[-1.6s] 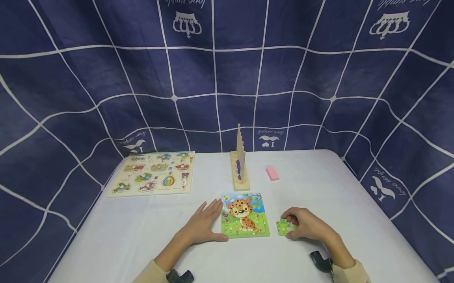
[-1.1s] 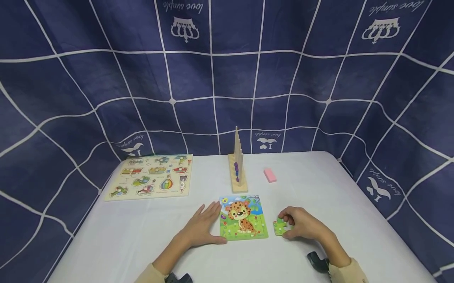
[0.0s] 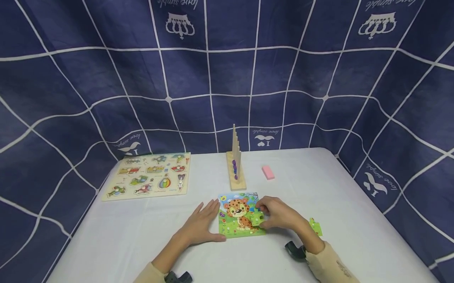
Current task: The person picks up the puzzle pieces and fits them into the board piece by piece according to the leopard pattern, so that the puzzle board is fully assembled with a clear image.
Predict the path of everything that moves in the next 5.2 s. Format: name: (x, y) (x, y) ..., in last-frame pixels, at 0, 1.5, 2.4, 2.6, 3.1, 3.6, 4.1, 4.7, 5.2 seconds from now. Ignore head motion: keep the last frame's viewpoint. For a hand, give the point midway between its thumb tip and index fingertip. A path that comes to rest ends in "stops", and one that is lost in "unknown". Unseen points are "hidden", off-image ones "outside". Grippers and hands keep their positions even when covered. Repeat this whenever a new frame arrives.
green grass corner puzzle piece: (258, 219) (228, 227) stops
right hand: (257, 220) (226, 228) (226, 229) (227, 229) (231, 226) (232, 226) (242, 226) (284, 214) (303, 224)

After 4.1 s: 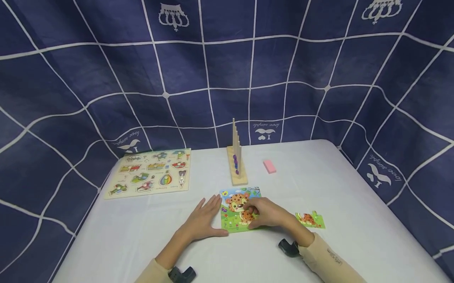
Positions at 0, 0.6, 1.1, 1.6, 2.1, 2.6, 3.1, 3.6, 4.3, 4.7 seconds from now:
orange leopard body puzzle piece: (307, 219) (307, 219) (304, 219) (304, 221) (305, 221) (304, 220) (303, 220) (289, 216) (261, 217) (248, 219)
right hand: (244, 222) (286, 209) (306, 218) (307, 226) (308, 227) (306, 226) (304, 226) (291, 221) (263, 222) (250, 223)

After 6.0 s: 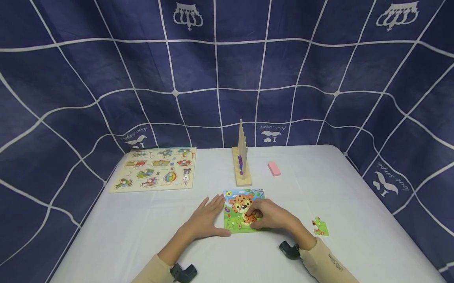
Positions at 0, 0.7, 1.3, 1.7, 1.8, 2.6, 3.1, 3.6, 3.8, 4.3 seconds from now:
green puzzle piece with leopard tail: (321, 227) (321, 227) (321, 227) (321, 227) (321, 227) (321, 227) (321, 227) (321, 227) (321, 226) (303, 222)
right hand: (247, 225) (246, 225) (247, 224) (253, 224) (262, 225) (312, 227) (321, 232) (321, 233) (319, 232) (300, 227)

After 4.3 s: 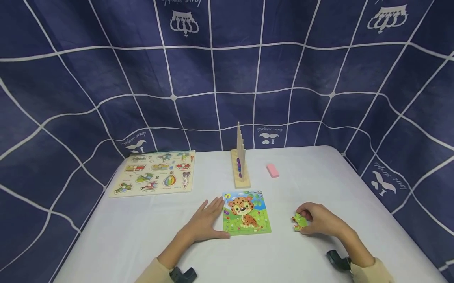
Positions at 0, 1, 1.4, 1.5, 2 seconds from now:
green puzzle piece with leopard tail: (300, 222) (262, 220) (262, 222) (262, 221) hidden
right hand: (299, 228) (259, 225) stops

